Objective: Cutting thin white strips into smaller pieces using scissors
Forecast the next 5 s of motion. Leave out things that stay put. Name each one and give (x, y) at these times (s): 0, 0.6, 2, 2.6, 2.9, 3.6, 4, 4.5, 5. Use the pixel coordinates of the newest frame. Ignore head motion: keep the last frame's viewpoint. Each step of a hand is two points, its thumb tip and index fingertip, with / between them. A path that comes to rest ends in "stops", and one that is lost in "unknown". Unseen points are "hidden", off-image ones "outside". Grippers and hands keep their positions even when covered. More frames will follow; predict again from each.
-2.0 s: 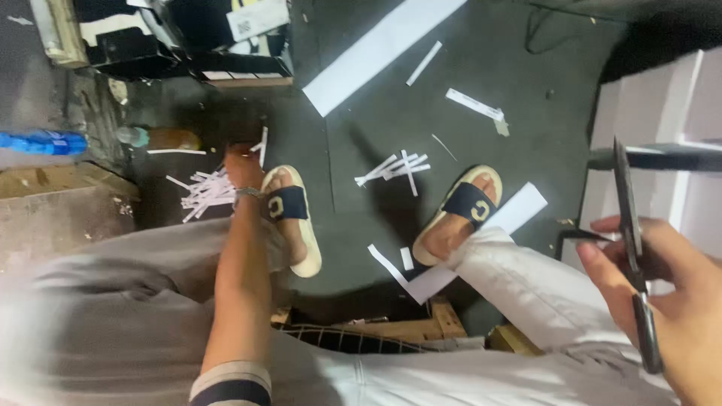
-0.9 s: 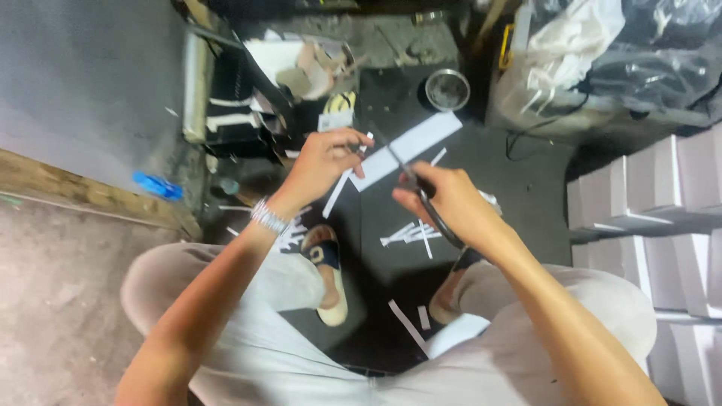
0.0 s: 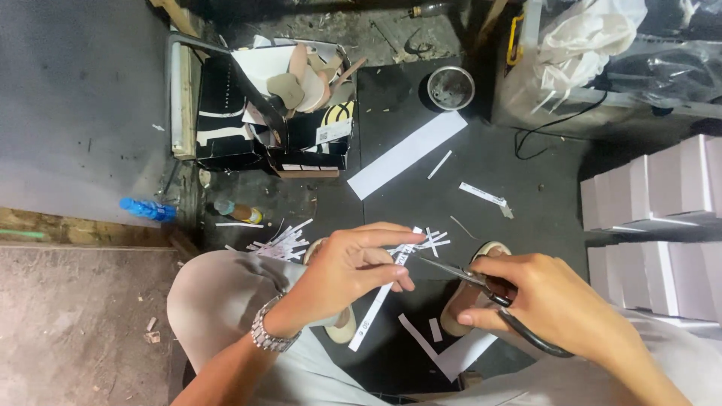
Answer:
black-handled metal scissors: (492, 289) (492, 294) (523, 292) (503, 285) (508, 288) (450, 314) (436, 338) (442, 321) (478, 325)
thin white printed strip: (385, 290) (387, 302) (379, 275) (404, 238) (415, 234) hidden hidden hidden hidden
thin white strip: (440, 165) (440, 165) (440, 165) (440, 165) (440, 165) (440, 165) (440, 165) (442, 159) (413, 231)
left hand: (406, 270)/(424, 243) (412, 280)/(429, 253) (397, 256)/(411, 229) (408, 234)/(411, 214) (407, 221)/(403, 211) (380, 187)/(384, 184) (410, 186)/(414, 181) (423, 187)/(424, 187) (407, 248)/(402, 243)
right hand: (458, 322)/(478, 294) (462, 326)/(475, 305) (496, 321)/(509, 298) (483, 298)/(509, 295) (494, 303)/(506, 283) (447, 334)/(467, 316) (446, 342)/(465, 343) (463, 322)/(488, 316) (477, 345)/(498, 327)

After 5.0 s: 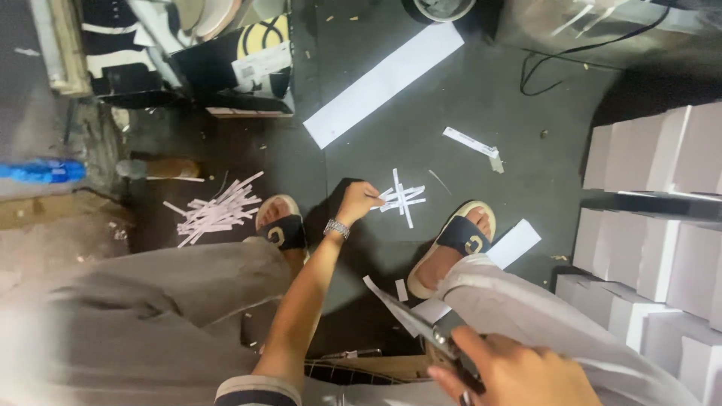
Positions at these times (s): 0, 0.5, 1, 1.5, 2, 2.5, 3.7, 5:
black-handled metal scissors: (442, 343) (452, 323) (448, 318) (451, 279) (407, 271) (435, 289) (478, 335) (492, 397)
thin white printed strip: hidden hidden hidden (247, 160) (331, 238) (358, 280) (420, 337) (376, 393)
left hand: (384, 204)/(379, 198) (253, 194)/(250, 178) (265, 192)/(257, 184) (251, 151)/(253, 145) (309, 205)/(312, 199) (319, 272)/(237, 242) (411, 344)/(411, 337) (393, 385)/(411, 362)
right hand: (437, 370)/(465, 344) (440, 349)/(465, 322) (430, 337)/(462, 315) (440, 298)/(457, 283) (372, 285)/(385, 258) (399, 311)/(401, 288) (433, 348)/(441, 334) outside/(463, 396)

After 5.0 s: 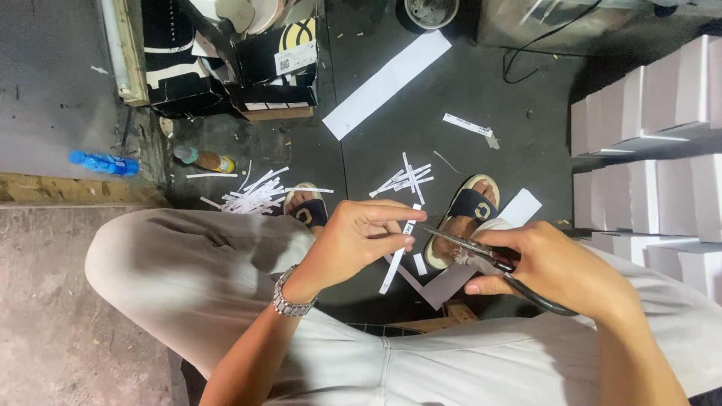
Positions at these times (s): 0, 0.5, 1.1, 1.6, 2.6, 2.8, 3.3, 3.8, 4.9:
black-handled metal scissors: (494, 257) (490, 256) (488, 258) (503, 260) (524, 269) (526, 272) (515, 246) (501, 222) (458, 205)
thin white printed strip: (310, 189) (310, 189) (310, 189) (310, 189) (310, 189) (310, 189) (320, 192) (331, 165) (457, 217)
left hand: (413, 242)/(426, 219) (415, 243)/(427, 220) (417, 246)/(427, 222) (411, 240)/(421, 211) (351, 144)/(354, 137) (318, 176)/(324, 165) (308, 198)/(313, 194) (314, 174)/(319, 176) (411, 190)/(405, 188)
right hand: (466, 291)/(472, 267) (465, 290)/(470, 269) (464, 293)/(479, 273) (481, 298)/(490, 275) (508, 295)/(533, 278) (507, 294)/(529, 275) (488, 265)/(517, 256) (475, 236)/(487, 223) (416, 227)/(428, 211)

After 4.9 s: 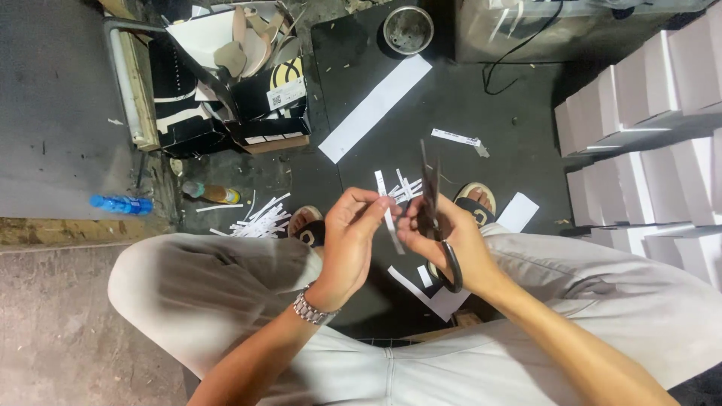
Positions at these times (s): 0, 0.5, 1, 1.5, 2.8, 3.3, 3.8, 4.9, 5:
black-handled metal scissors: (432, 211) (426, 218) (495, 221) (490, 252) (482, 255) (504, 256) (516, 249) (534, 272) (532, 270)
thin white printed strip: (389, 212) (376, 227) (355, 225) (370, 239) (365, 238) (367, 235) (389, 189) hidden hidden
left hand: (388, 201)/(383, 200) (394, 210)/(387, 205) (391, 225)/(395, 199) (404, 247)/(412, 220) (405, 250)/(415, 224) (401, 243)/(409, 216) (387, 193)/(387, 178) (283, 204)/(275, 193) (278, 216)/(277, 204)
right hand: (396, 235)/(405, 219) (395, 244)/(404, 230) (466, 260)/(468, 225) (466, 293)/(466, 266) (461, 293)/(470, 274) (480, 291)/(491, 273) (493, 275)/(498, 244) (517, 295)/(525, 263) (515, 299)/(516, 269)

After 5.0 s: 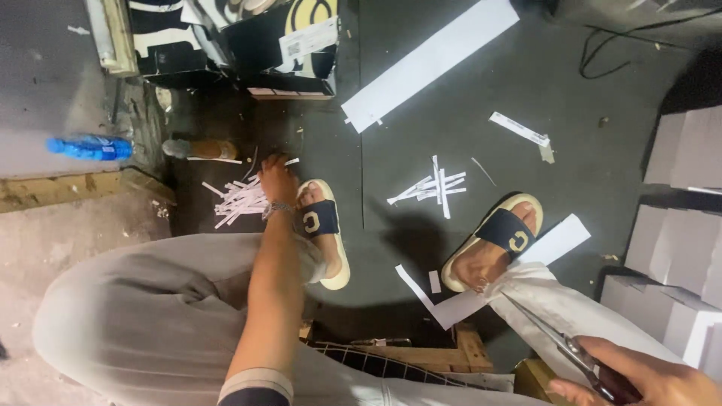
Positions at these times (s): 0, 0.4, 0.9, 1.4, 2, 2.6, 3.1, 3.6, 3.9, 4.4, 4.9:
black-handled metal scissors: (587, 362) (571, 339) (571, 334) (554, 268) (473, 288) (462, 291) (531, 313) (556, 308) (607, 305) (637, 356) (558, 404)
thin white printed strip: (290, 162) (299, 165) (344, 158) (413, 147) hidden hidden (466, 330) (480, 332) (513, 321) (475, 313) (481, 306)
left hand: (287, 175)/(288, 159) (295, 175)/(296, 167) (301, 167)/(299, 163) (407, 144)/(412, 142) (468, 288)/(461, 293) (453, 291)/(451, 287) (463, 336)/(482, 323) (472, 362)/(492, 340) (475, 380)/(499, 362) (458, 367)/(481, 348) (447, 373)/(475, 359)
right hand: (555, 391)/(565, 350) (540, 363)/(560, 337) (534, 347)/(547, 328) (520, 284)/(546, 248) (459, 293)/(475, 279) (445, 294)/(456, 284) (470, 319)/(492, 308) (487, 320)/(511, 302) (525, 302)/(552, 289) (565, 358)/(582, 344) outside

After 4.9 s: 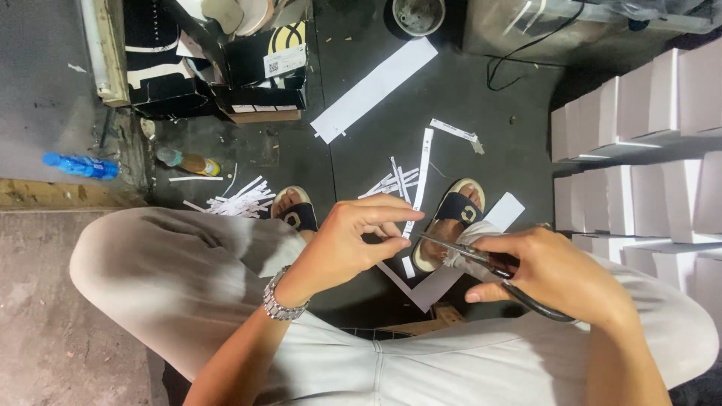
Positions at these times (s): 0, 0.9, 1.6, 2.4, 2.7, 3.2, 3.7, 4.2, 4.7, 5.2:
black-handled metal scissors: (492, 263) (489, 265) (533, 271) (536, 275) (530, 280) (529, 279) (521, 285) (516, 283) (515, 283) (506, 273)
thin white printed strip: (422, 183) (423, 202) (405, 168) (321, 122) (329, 130) (384, 189) hidden hidden hidden hidden
tiny white paper scrap: hidden hidden hidden hidden (357, 157) (357, 157) (357, 157) (358, 161) (299, 130) (299, 130)
left hand: (408, 242)/(424, 219) (409, 247)/(427, 226) (398, 222)/(411, 201) (336, 149)/(337, 139) (343, 154)/(345, 146) (382, 187)/(383, 182) (354, 165)/(355, 162) (354, 167)/(356, 166) (271, 173)/(268, 171) (258, 201)/(257, 198)
right hand: (465, 302)/(486, 275) (461, 299)/(488, 280) (501, 300)/(518, 280) (513, 302)/(529, 279) (508, 302)/(527, 283) (509, 300)/(527, 283) (507, 306)/(519, 285) (505, 305)/(516, 284) (502, 305)/(514, 283) (494, 298)/(507, 270)

